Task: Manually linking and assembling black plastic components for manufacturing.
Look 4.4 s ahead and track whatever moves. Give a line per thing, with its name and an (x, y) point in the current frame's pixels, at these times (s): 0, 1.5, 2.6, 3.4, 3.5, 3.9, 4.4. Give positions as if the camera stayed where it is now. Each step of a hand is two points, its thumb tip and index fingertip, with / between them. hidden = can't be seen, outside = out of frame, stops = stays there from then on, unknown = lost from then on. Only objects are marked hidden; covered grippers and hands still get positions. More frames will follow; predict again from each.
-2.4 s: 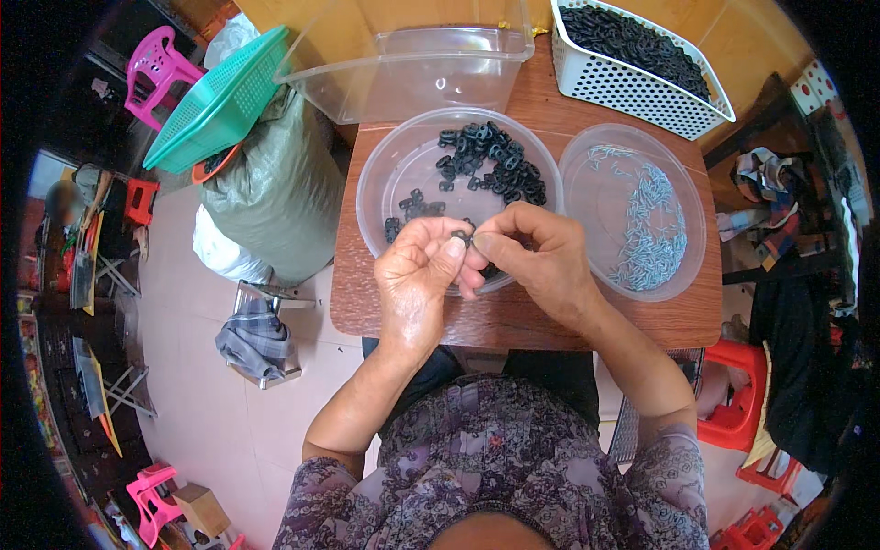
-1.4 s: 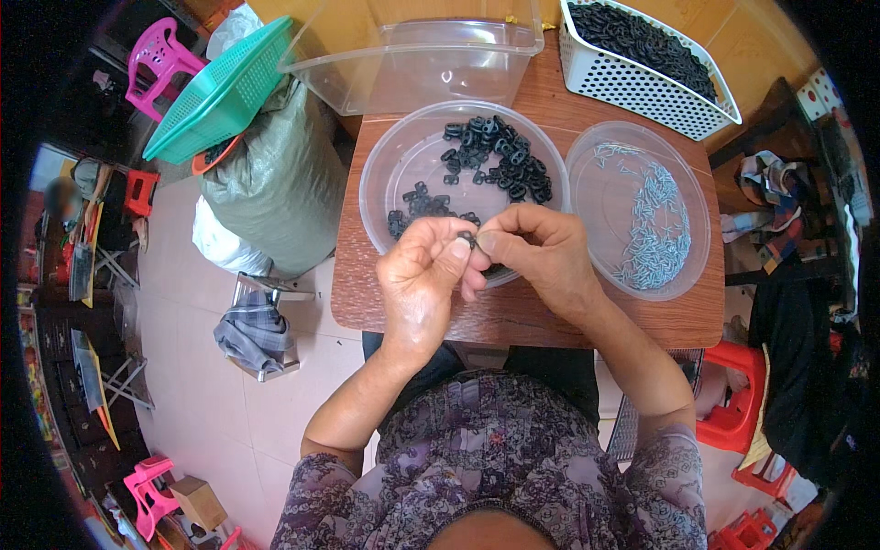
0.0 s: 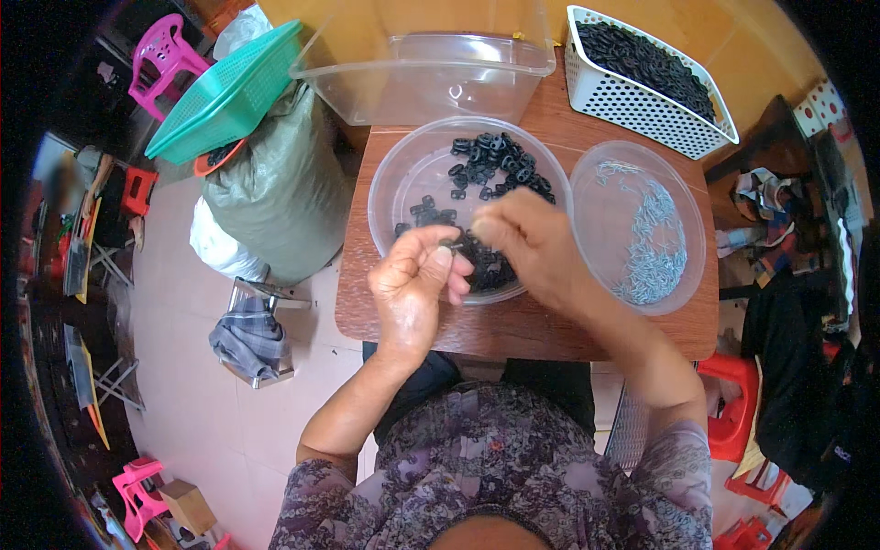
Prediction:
small black plastic insert: (448, 246) (449, 241) (456, 248) (463, 246) (464, 246) (469, 249) (473, 248)
black oval plastic buckle frame: hidden (472, 225) (470, 240) (472, 243) (473, 243) stops
left hand: (444, 248)/(455, 235) (444, 242)/(450, 228) (455, 253)/(455, 232) (461, 253)/(461, 226) (463, 251)/(462, 228) stops
right hand: (485, 226)/(491, 229) (484, 230)/(471, 213) (484, 240)/(473, 229) (487, 245)/(482, 242) (487, 247)/(484, 246) (496, 250)/(489, 244) (496, 262)/(491, 244)

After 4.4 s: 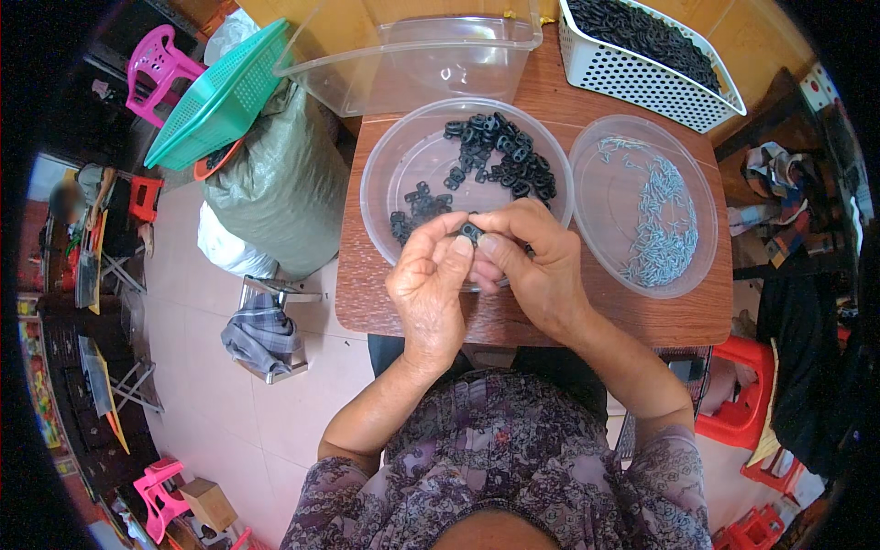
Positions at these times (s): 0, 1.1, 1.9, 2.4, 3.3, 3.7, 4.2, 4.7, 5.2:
small black plastic insert: (466, 234) (479, 232) (483, 234) (494, 238) (492, 248) (490, 252) (489, 259) (505, 263) (631, 118)
black oval plastic buckle frame: (472, 232) (483, 232) (486, 234) (496, 238) (493, 248) (492, 252) (490, 259) (505, 263) (631, 118)
left hand: (462, 239)/(461, 213) (469, 237)/(472, 211) (471, 236)/(475, 219) (484, 247)/(484, 223) (484, 259)/(481, 226) (484, 262)/(479, 228) (474, 268)/(475, 241) (483, 272)/(485, 249) (444, 195)/(450, 184)
right hand: (491, 247)/(485, 228) (492, 251)/(494, 221) (493, 252)/(497, 222) (502, 255)/(507, 224) (497, 266)/(507, 235) (491, 272)/(500, 236) (483, 275)/(500, 244) (502, 277)/(510, 258) (648, 125)/(642, 125)

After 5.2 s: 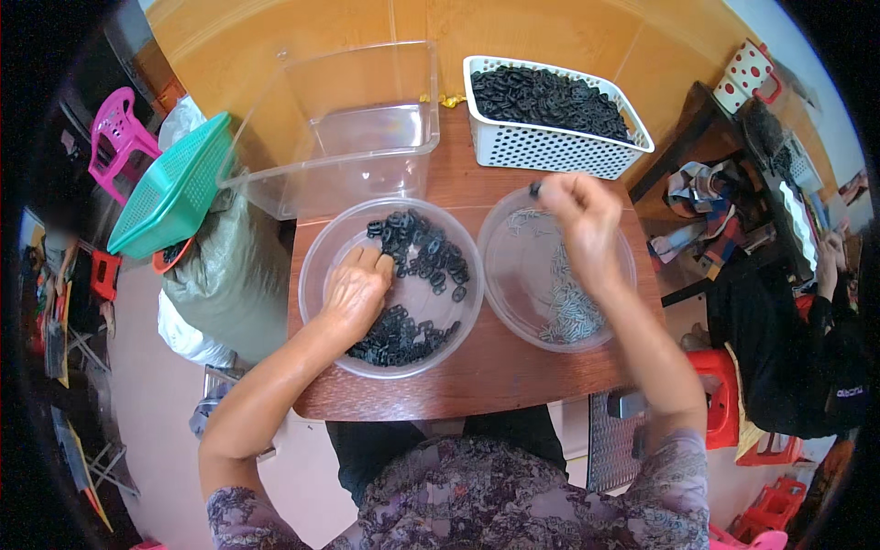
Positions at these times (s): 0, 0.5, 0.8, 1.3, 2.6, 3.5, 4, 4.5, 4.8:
small black plastic insert: hidden (367, 286) (384, 297) (422, 320) (422, 311) (401, 318) (403, 322) stops
left hand: (378, 283)/(382, 273) (356, 291)/(356, 284) (382, 303)/(383, 301) (423, 319)/(424, 312) (420, 312)/(422, 311) (398, 320)/(401, 311) stops
right hand: (550, 193)/(546, 193) (582, 96)/(589, 87) (495, 252)/(490, 242) (445, 316)/(444, 311) (454, 293)/(458, 288) (419, 321)/(420, 304) stops

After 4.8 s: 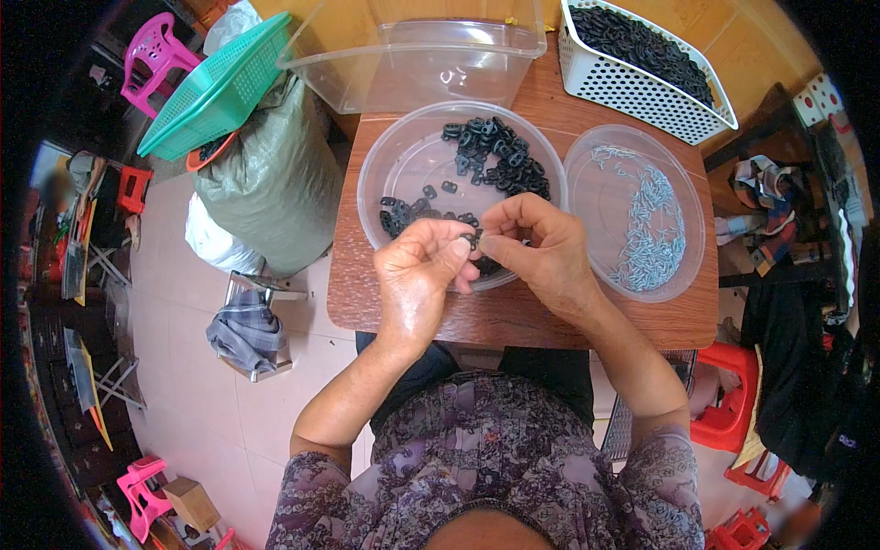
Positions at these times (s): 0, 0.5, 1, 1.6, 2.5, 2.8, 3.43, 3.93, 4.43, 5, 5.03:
small black plastic insert: (469, 241) (468, 240) (469, 237) (442, 220) (414, 228) (419, 225) (414, 207) (425, 211) (432, 220) (443, 230) (443, 231)
black oval plastic buckle frame: hidden hidden hidden hidden hidden hidden (442, 219) (439, 235) (450, 242) (461, 252) (463, 251)
left hand: (465, 240)/(469, 232) (463, 241)/(470, 235) (468, 239)/(475, 236) (439, 220)/(442, 215) (409, 227)/(412, 218) (412, 225)/(416, 216) (410, 209)/(411, 202) (425, 215)/(425, 211) (429, 224)/(427, 217) (440, 235)/(440, 221) (442, 236)/(441, 222)
right hand: (488, 243)/(490, 225) (486, 244)/(490, 225) (482, 240)/(484, 222) (481, 200)/(483, 180) (479, 162)/(468, 156) (475, 152)/(464, 144) (450, 229)/(451, 211) (452, 243)/(449, 228) (453, 254)/(457, 232) (465, 263)/(467, 240) (467, 264)/(468, 241)

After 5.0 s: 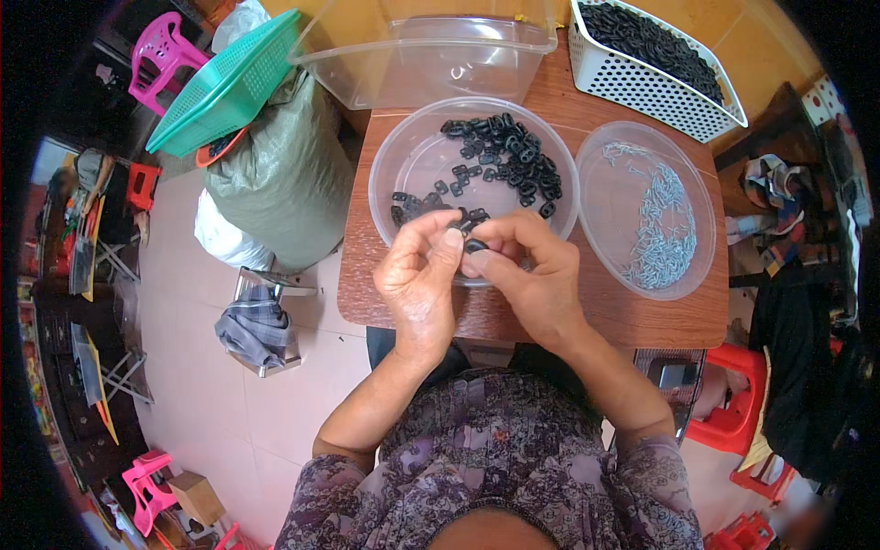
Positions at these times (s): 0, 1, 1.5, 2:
small black plastic insert: (455, 225) (473, 244) (470, 242) (472, 233)
left hand: (453, 231)/(453, 217) (469, 248)/(466, 234) (468, 246)/(465, 235) (473, 242)/(465, 219)
right hand: (478, 259)/(480, 236) (498, 230)/(492, 215) (495, 229)/(489, 219) (497, 234)/(489, 226)

